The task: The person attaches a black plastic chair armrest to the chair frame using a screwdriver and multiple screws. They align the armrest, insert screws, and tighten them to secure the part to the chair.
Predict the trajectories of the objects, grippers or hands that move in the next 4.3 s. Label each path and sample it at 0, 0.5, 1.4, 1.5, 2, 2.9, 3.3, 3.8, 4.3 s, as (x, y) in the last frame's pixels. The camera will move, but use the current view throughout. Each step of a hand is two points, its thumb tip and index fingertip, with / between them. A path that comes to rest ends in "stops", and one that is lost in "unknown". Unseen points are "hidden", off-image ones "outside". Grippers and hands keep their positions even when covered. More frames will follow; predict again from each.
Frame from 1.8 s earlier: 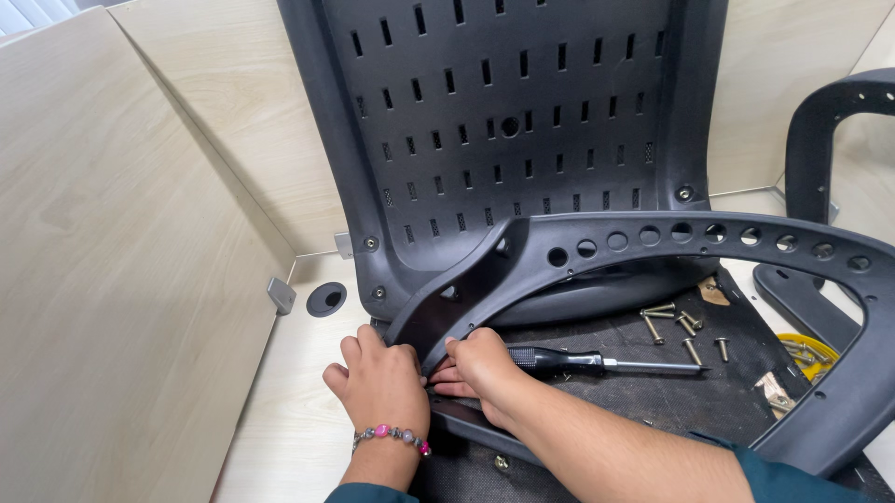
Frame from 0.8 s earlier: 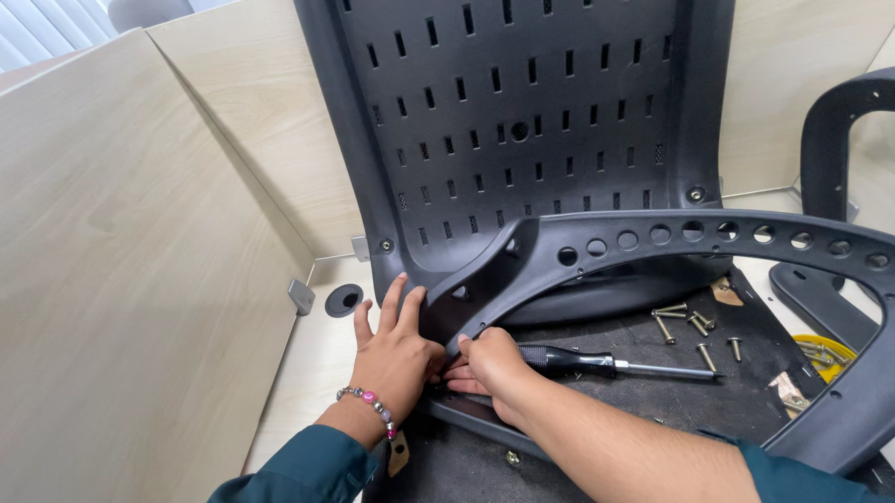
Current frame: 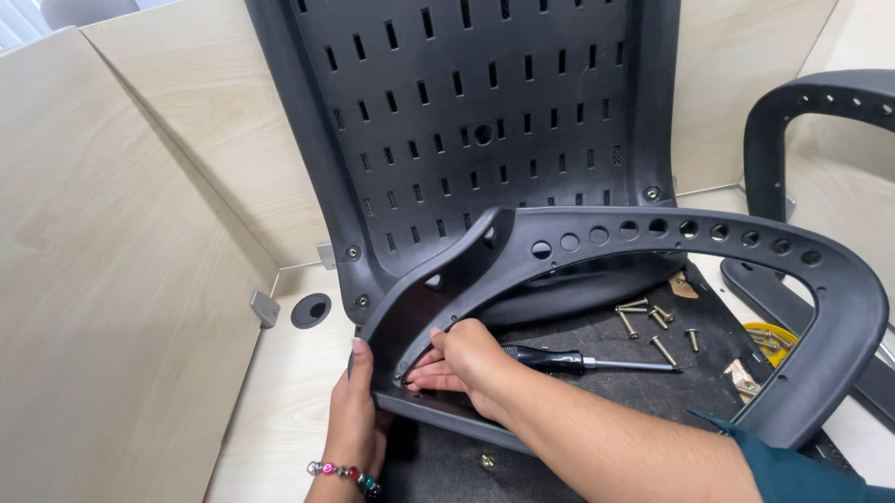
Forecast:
black plastic armrest with round holes: (585, 228) (579, 235) (567, 239) (567, 238) (588, 228) (571, 231) (575, 232) (544, 234) (553, 231)
black-handled screwdriver: (571, 362) (571, 362) (553, 345) (557, 299) (515, 250) (467, 320) (467, 328) (496, 307) (444, 280)
left hand: (354, 342)/(391, 352) (355, 340)/(400, 370) (406, 395)/(403, 402) (411, 397)/(408, 403) (417, 395)/(417, 399) (405, 373)/(424, 375) (426, 387)/(426, 383) (400, 379)/(417, 362) (383, 359)/(407, 359)
right hand: (436, 330)/(420, 362) (437, 354)/(443, 370) (559, 358)/(555, 330) (564, 319)/(560, 295) (493, 261)/(517, 249) (425, 332)/(431, 335) (424, 340)/(437, 353) (453, 328)/(464, 303) (419, 317)/(422, 289)

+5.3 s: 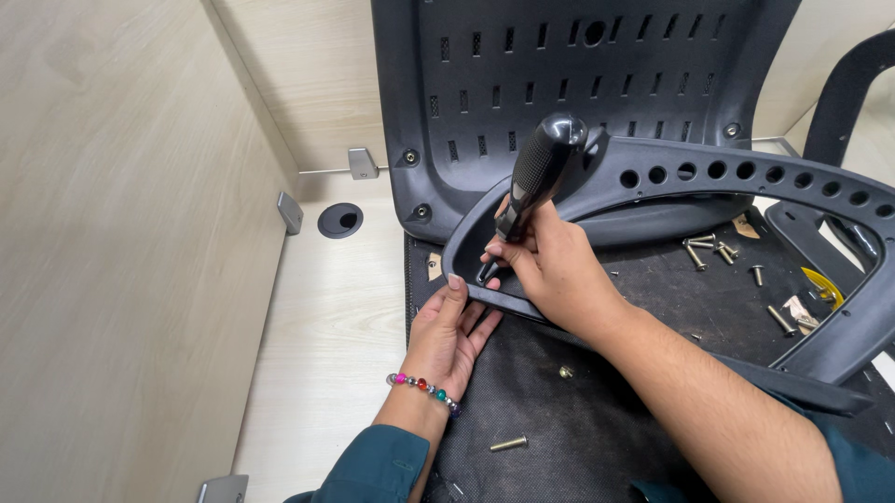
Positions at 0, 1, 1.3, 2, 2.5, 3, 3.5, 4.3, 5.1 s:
black-handled screwdriver: (520, 204) (437, 206) (430, 204) (495, 174) (487, 175) (611, 183) (604, 270) (613, 266) (613, 266)
left hand: (456, 276)/(478, 277) (463, 276)/(484, 278) (454, 271)/(482, 276) (447, 276)/(473, 279) (450, 274)/(470, 278) (480, 304)/(462, 290) (480, 305)/(465, 298) (471, 252)/(461, 301) (469, 254)/(461, 307)
right hand: (501, 241)/(507, 217) (431, 241)/(442, 220) (443, 240)/(434, 217) (514, 164)/(479, 200) (498, 169)/(465, 211) (570, 201)/(577, 211) (591, 296)/(608, 285) (488, 287)/(493, 282) (480, 312)/(489, 309)

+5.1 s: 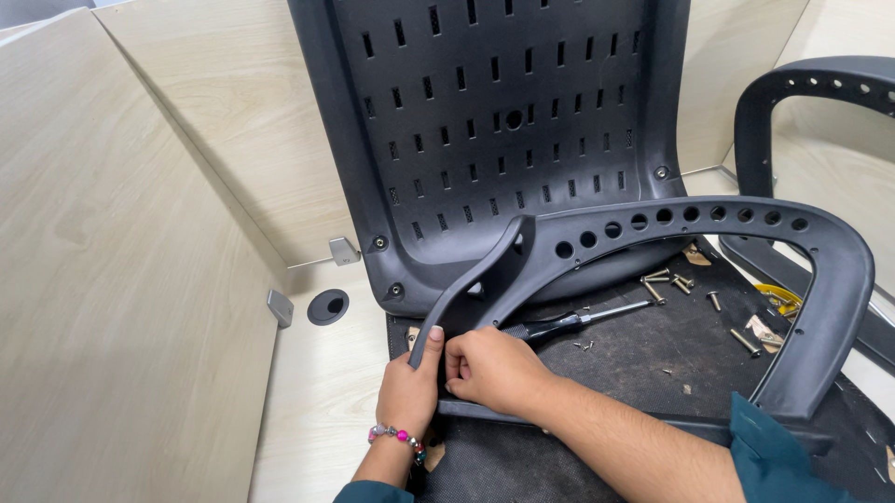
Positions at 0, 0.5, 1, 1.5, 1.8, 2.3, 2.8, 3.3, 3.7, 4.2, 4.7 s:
small silver screw: hidden hidden hidden hidden hidden (448, 389) (454, 373) (460, 358) (464, 346) (621, 296) (612, 341)
right hand: (454, 386)/(462, 382) (457, 384)/(461, 382) (455, 397)/(463, 385) (450, 387)/(455, 381) (450, 394)/(455, 384) (451, 388)/(454, 377) (452, 391)/(457, 382) (455, 383)/(459, 380) (467, 341)/(468, 343) (625, 289)/(620, 289) (624, 348)/(613, 338)

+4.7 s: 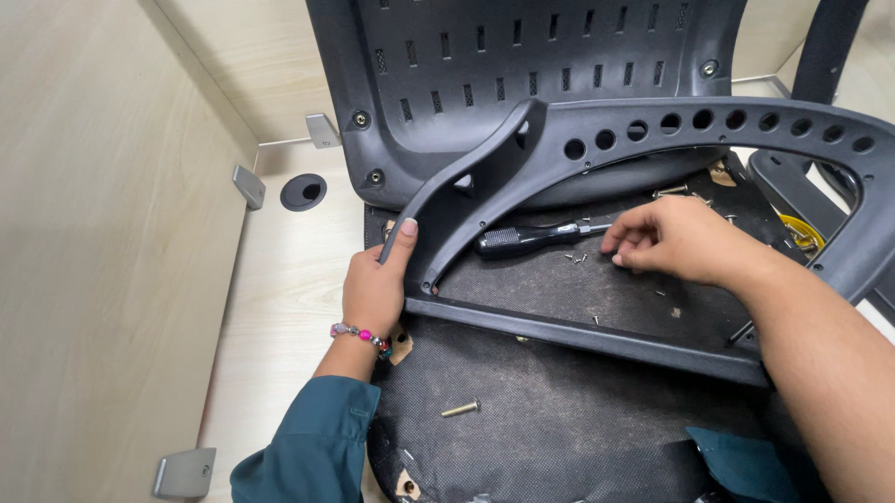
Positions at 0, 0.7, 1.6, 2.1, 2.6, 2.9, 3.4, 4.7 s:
black-handled screwdriver: (555, 235) (552, 239) (560, 228) (550, 213) (585, 240) (652, 246) (807, 232) (699, 283)
left hand: (412, 224)/(405, 283) (398, 231)/(386, 279) (457, 279)/(438, 253) (497, 285)/(470, 218) (549, 269)/(500, 246) (606, 274)/(561, 255) (577, 244)/(541, 217) (540, 285)/(526, 248)
right hand: (619, 263)/(609, 251) (619, 246)/(614, 222) (614, 217)/(622, 205) (605, 204)/(610, 195) (707, 186)/(694, 171) (713, 200)/(656, 214) outside/(816, 199) (690, 244)/(740, 190)

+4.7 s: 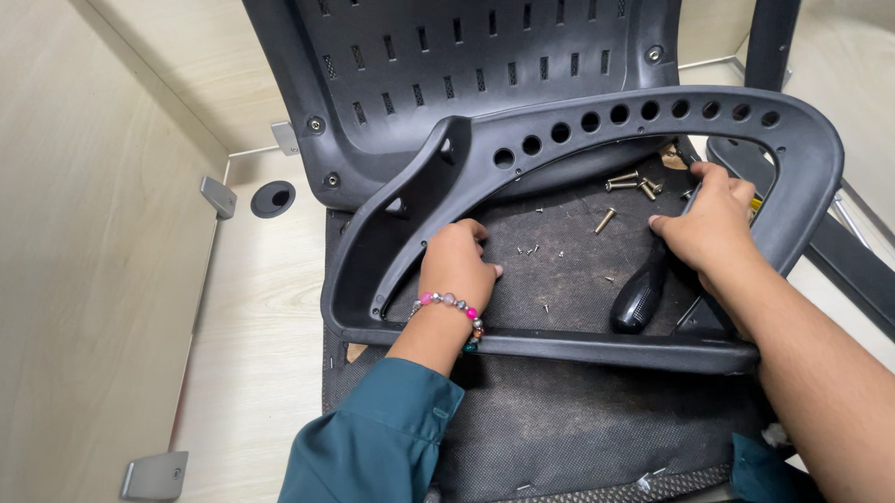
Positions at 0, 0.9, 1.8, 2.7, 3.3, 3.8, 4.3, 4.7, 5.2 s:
black plastic armrest with round holes: (575, 116) (575, 116) (575, 116) (575, 116) (579, 114) (568, 125) (572, 84) (456, 43) (45, 129)
left hand: (498, 271)/(484, 235) (508, 269)/(499, 231) (513, 258)/(507, 227) (513, 233)/(516, 178) (389, 206)/(391, 187) (416, 243)/(411, 223) (478, 266)/(472, 254) (423, 170)/(438, 157) (54, 140)/(169, 85)
right hand: (652, 223)/(700, 166) (566, 223)/(564, 216) (565, 243)/(540, 228) (538, 247)/(529, 225) (774, 203)/(777, 208) (796, 203)/(757, 213) (875, 187)/(809, 200) (793, 98)/(724, 140) (368, 57)/(372, 100)

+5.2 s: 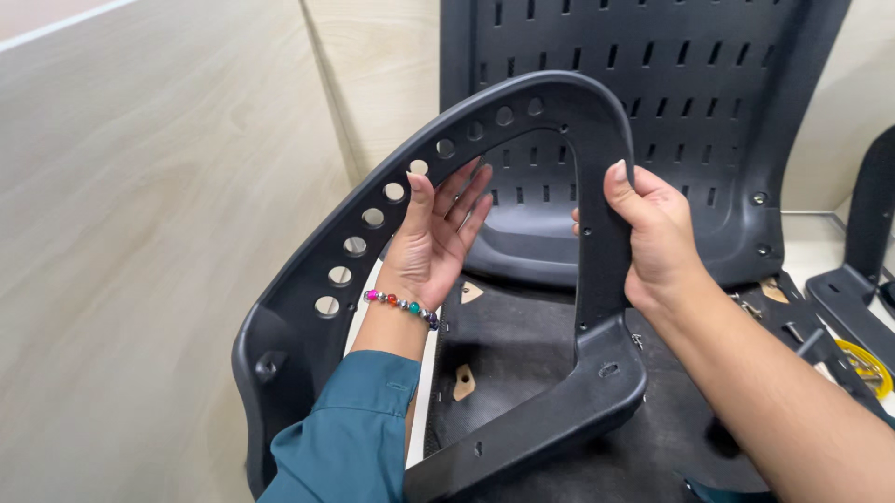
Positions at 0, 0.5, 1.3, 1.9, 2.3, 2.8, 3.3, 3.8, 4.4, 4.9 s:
black plastic armrest with round holes: (406, 168) (306, 135) (279, 126) (360, 69) (379, 97) (385, 134) (392, 135) stops
black plastic armrest with round holes: (874, 196) (874, 196) (874, 196) (874, 196) (874, 196) (874, 196) (874, 196) (874, 196) (874, 196) outside
left hand: (413, 175)/(459, 156) (471, 122)/(471, 104) (394, 92)/(386, 102) (396, 102)/(390, 110) (413, 132)/(406, 135) (425, 160)/(419, 159) (482, 215)/(446, 197) (594, 219)/(571, 190) (736, 267)/(716, 232) (798, 252)/(768, 221)
right hand: (616, 163)/(596, 189) (484, 103)/(476, 121) (485, 243)/(493, 203) (595, 281)/(588, 273) (622, 285)/(614, 279) (645, 281)/(638, 274) (721, 267)/(711, 262) outside outside outside

